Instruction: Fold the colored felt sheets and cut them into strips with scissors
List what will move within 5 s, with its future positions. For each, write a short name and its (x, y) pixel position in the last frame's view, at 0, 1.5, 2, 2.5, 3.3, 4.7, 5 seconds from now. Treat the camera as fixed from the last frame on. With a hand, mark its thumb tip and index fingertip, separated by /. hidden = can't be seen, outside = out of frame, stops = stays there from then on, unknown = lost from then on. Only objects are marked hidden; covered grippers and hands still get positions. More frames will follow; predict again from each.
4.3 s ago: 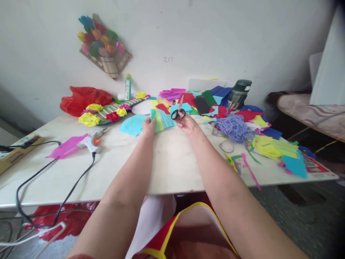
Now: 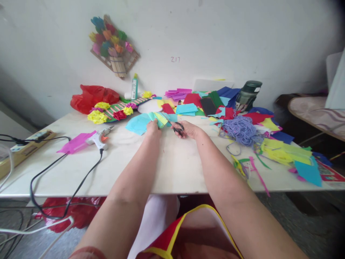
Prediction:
left hand: (157, 119)/(155, 118) (157, 118)/(156, 118) (158, 118)/(157, 117) (161, 118)/(159, 115) (160, 119)/(159, 116) (163, 118)/(162, 116) (162, 118)/(162, 117)

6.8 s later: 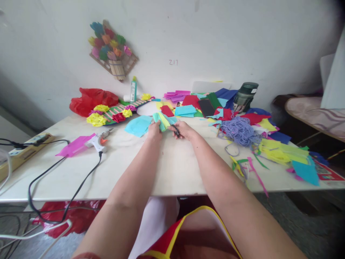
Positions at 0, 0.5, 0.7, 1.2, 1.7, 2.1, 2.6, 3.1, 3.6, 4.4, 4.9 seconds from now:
right hand: (166, 126)/(173, 129) (164, 129)/(173, 124) (165, 128)/(172, 122) (169, 123)/(172, 128) (170, 122)/(173, 128) (171, 122)/(174, 128) (171, 123)/(174, 127) (173, 121)/(172, 127) (173, 119)/(170, 127) (170, 119)/(170, 127) (169, 120)/(170, 127)

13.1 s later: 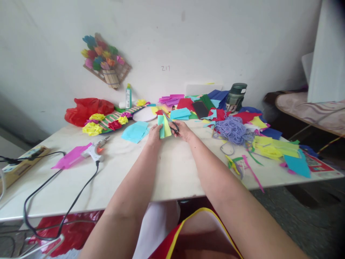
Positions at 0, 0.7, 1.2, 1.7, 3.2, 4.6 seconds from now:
black-handled scissors: (172, 126) (171, 125) (172, 126) (172, 126) (188, 125) (188, 128)
right hand: (167, 123)/(171, 127) (167, 122)/(171, 128) (169, 121)/(171, 127) (168, 121)/(171, 126) (187, 127)/(190, 126) (165, 122)/(167, 130)

